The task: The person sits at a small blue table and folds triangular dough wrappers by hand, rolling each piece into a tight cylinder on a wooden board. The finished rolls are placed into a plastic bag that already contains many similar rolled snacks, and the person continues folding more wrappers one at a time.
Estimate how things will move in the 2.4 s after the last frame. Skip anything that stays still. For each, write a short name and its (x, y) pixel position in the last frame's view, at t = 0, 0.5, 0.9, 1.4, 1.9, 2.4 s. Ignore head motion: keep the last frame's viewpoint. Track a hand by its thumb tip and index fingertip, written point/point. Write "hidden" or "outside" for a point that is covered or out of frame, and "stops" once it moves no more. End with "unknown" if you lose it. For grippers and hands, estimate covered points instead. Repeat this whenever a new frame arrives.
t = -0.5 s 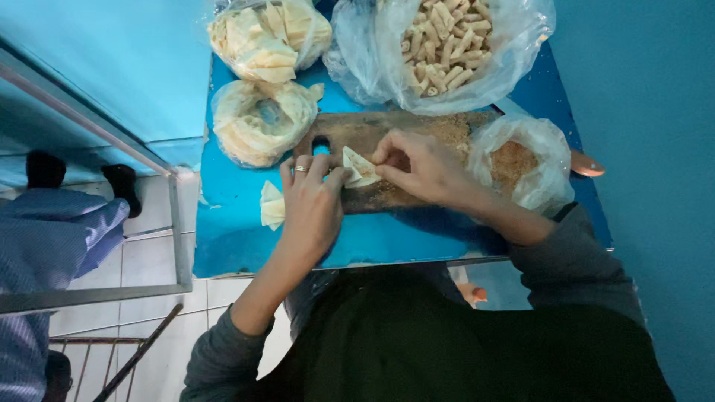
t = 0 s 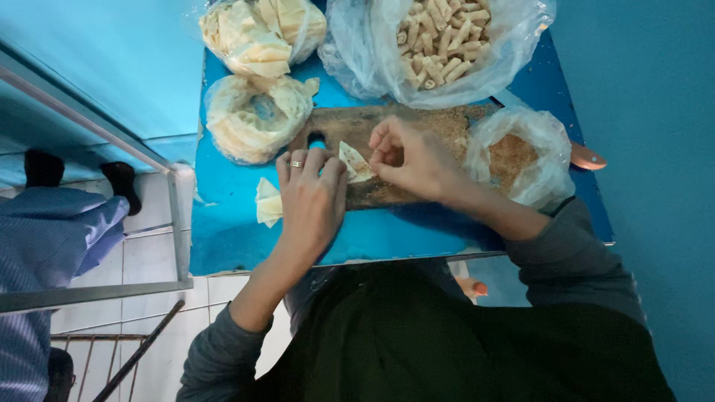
triangular dough wrapper: (354, 164) (350, 163) (347, 161) (346, 158) (343, 152) (342, 150)
left hand: (345, 173)/(341, 168) (343, 178)/(337, 169) (335, 174)/(335, 167) (337, 163)/(336, 146) (335, 162)/(334, 147) (335, 164)/(332, 155)
right hand: (375, 168)/(377, 145) (364, 172)/(367, 157) (361, 182)/(362, 162) (357, 162)/(357, 153) (352, 155)/(355, 142) (347, 153)/(356, 136)

